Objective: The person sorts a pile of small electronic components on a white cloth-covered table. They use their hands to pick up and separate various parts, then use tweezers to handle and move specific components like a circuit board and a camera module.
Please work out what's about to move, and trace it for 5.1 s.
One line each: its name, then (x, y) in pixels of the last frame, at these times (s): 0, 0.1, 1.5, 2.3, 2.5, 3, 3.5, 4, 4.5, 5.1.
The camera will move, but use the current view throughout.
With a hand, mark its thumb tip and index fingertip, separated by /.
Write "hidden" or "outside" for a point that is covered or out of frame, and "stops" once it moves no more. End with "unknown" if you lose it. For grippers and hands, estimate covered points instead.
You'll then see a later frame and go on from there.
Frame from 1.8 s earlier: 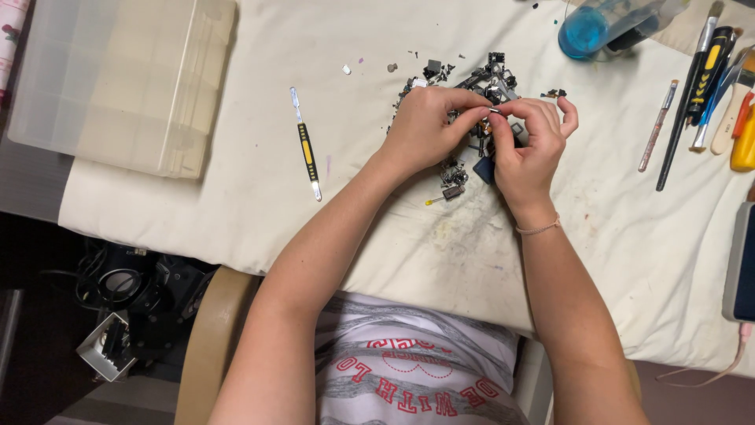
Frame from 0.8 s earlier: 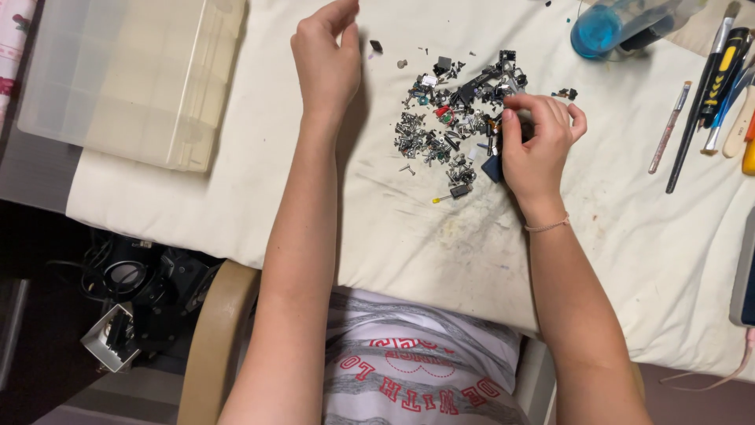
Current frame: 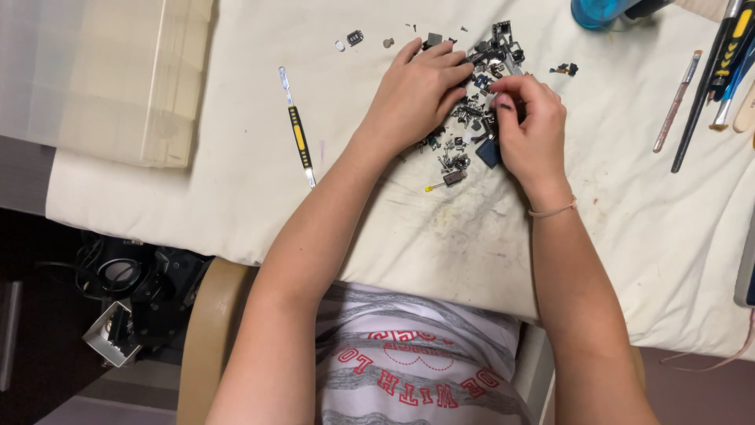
left hand: (464, 90)/(459, 85) (461, 91)/(460, 85) (477, 98)/(473, 82) (476, 74)/(473, 43) (389, 36)/(400, 14) (423, 86)/(397, 79) (389, 54)/(369, 59) (392, 54)/(370, 60) (406, 55)/(380, 62) (418, 54)/(381, 58)
right hand: (503, 97)/(492, 92) (519, 100)/(502, 85) (506, 99)/(495, 58) (567, 71)/(562, 68) (568, 92)/(560, 60) (453, 123)/(465, 126) (454, 128)/(438, 129) (466, 135)/(445, 137) (476, 124)/(448, 113) (463, 129)/(446, 132)

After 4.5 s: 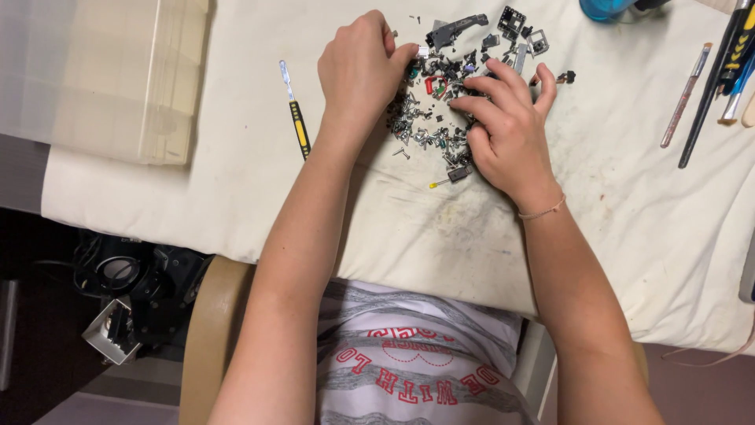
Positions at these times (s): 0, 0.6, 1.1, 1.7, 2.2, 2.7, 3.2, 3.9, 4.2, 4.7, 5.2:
dark blue plug adapter: (496, 149) (496, 149) (496, 149) (496, 149) (545, 157) hidden hidden hidden (569, 153) stops
small dark magnetic speaker part: (458, 174) (458, 174) (458, 174) (458, 174) (458, 174) (458, 174) (458, 174) (458, 174) (458, 174) (486, 148) (508, 132)
left hand: (411, 49)/(384, 57) (423, 48)/(385, 52) (428, 75)/(455, 58) (446, 89)/(462, 96) (484, 113)/(483, 107) (485, 151)/(492, 98) (496, 138)/(487, 106) (433, 36)/(412, 27) (438, 39)/(422, 29) (471, 120)/(490, 103) (506, 123)/(510, 125)
right hand: (483, 120)/(455, 109) (470, 126)/(452, 129) (488, 120)/(465, 116) (547, 119)/(522, 110) (539, 161)/(534, 152) (538, 134)/(527, 111) (551, 130)/(536, 125) (562, 123)/(565, 114) (471, 179)/(466, 155) (489, 152)/(488, 146) (518, 135)/(515, 130)

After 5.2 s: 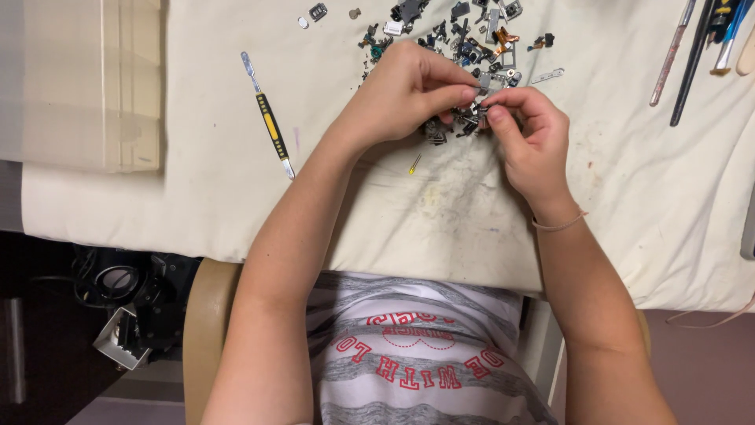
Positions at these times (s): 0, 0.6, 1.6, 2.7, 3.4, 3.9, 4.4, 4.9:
square camera module: hidden hidden hidden (451, 71) (331, 57) (319, 54) stops
small dark magnetic speaker part: (483, 104) (491, 105) (499, 101) (500, 103) (497, 101) (503, 93) (499, 99) (501, 99)
left hand: (475, 94)/(481, 96) (428, 68)/(454, 61) (438, 66)/(433, 89) (454, 62)/(469, 51) (302, 65)/(323, 59) (491, 120)/(509, 104) (493, 97)/(507, 92) (495, 100)/(504, 95)
right hand: (491, 106)/(488, 101) (496, 102)/(494, 94) (507, 99)/(501, 93) (508, 100)/(502, 95) (489, 104)/(516, 90) (512, 96)/(516, 82) (513, 96)/(513, 96) (499, 101)/(507, 96)

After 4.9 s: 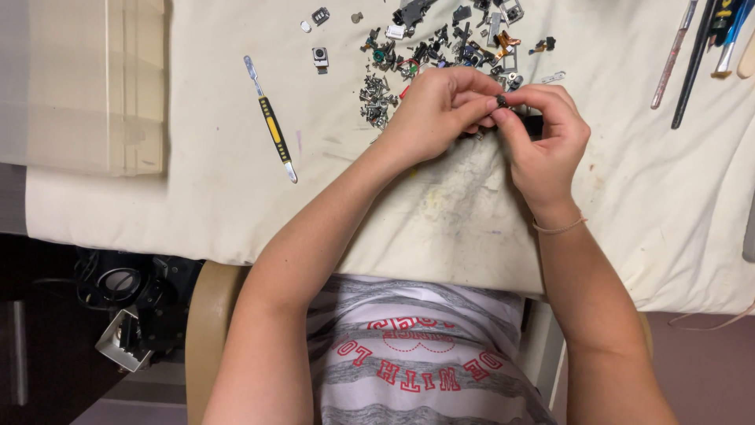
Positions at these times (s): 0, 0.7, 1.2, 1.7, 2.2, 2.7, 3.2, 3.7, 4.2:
small dark magnetic speaker part: (501, 102) (500, 98) (502, 103) (504, 105) (510, 102) (511, 99) (509, 99) (487, 79) (501, 97)
left hand: (496, 103)/(505, 98) (499, 102)/(497, 99) (499, 101)/(504, 104) (495, 107)/(502, 94) (504, 102)/(506, 103) (510, 109)/(518, 96) (503, 103)/(503, 98) (483, 75)/(480, 89) (497, 100)/(505, 93)
right hand: (500, 104)/(508, 99) (509, 105)/(506, 92) (507, 105)/(512, 104) (516, 100)/(517, 96) (517, 102)/(517, 98) (516, 99)/(515, 94) (514, 101)/(519, 99) (538, 104)/(524, 111) (513, 103)/(509, 102)

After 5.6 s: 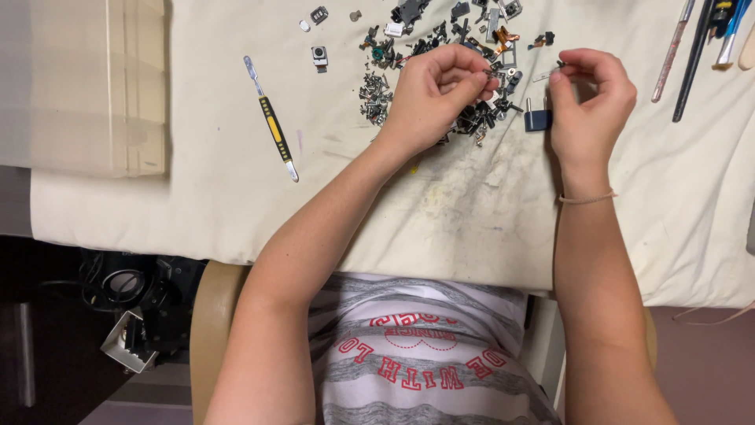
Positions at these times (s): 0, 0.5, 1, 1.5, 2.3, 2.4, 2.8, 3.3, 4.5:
small dark magnetic speaker part: (492, 73) (503, 95) (504, 96) (497, 97) (495, 96) (498, 96) (501, 96) stops
tiny black disc: (559, 65) (544, 69) stops
left hand: (484, 75)/(487, 73) (500, 98)/(504, 99) (498, 96)/(504, 96) (495, 104)/(494, 107) (492, 104)/(492, 107) (495, 103)/(492, 110) (497, 104)/(496, 109) stops
right hand: (560, 73)/(563, 57) (503, 95)/(509, 87) (509, 96)/(511, 93) (498, 100)/(503, 101) (495, 98)/(501, 100) (501, 95)/(503, 97) (512, 96)/(509, 95) (513, 95)/(509, 90) (508, 99)/(509, 103)

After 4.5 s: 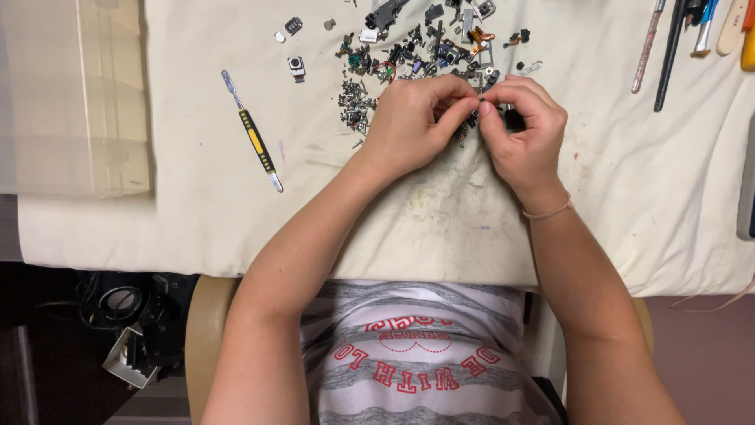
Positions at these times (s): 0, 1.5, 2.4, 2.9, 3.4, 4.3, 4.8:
small dark magnetic speaker part: (480, 99) (481, 110) (484, 102) (469, 73) (470, 72) (473, 75) (477, 84)
thin pink-handled brush: (648, 41) (648, 41) (648, 41) (650, 36) (585, 44) (575, 104) (554, 117)
left hand: (472, 102)/(474, 105) (484, 120)/(477, 113) (483, 109)/(485, 97) (462, 76)/(473, 66) (466, 82)/(474, 54) (467, 85)/(470, 63) (471, 93)/(476, 73)
right hand: (484, 98)/(486, 102) (484, 107)/(488, 107) (482, 105)/(490, 109) (644, 65)/(650, 55) (589, 62)/(592, 52) (555, 98)/(557, 69) (531, 111)/(518, 90)

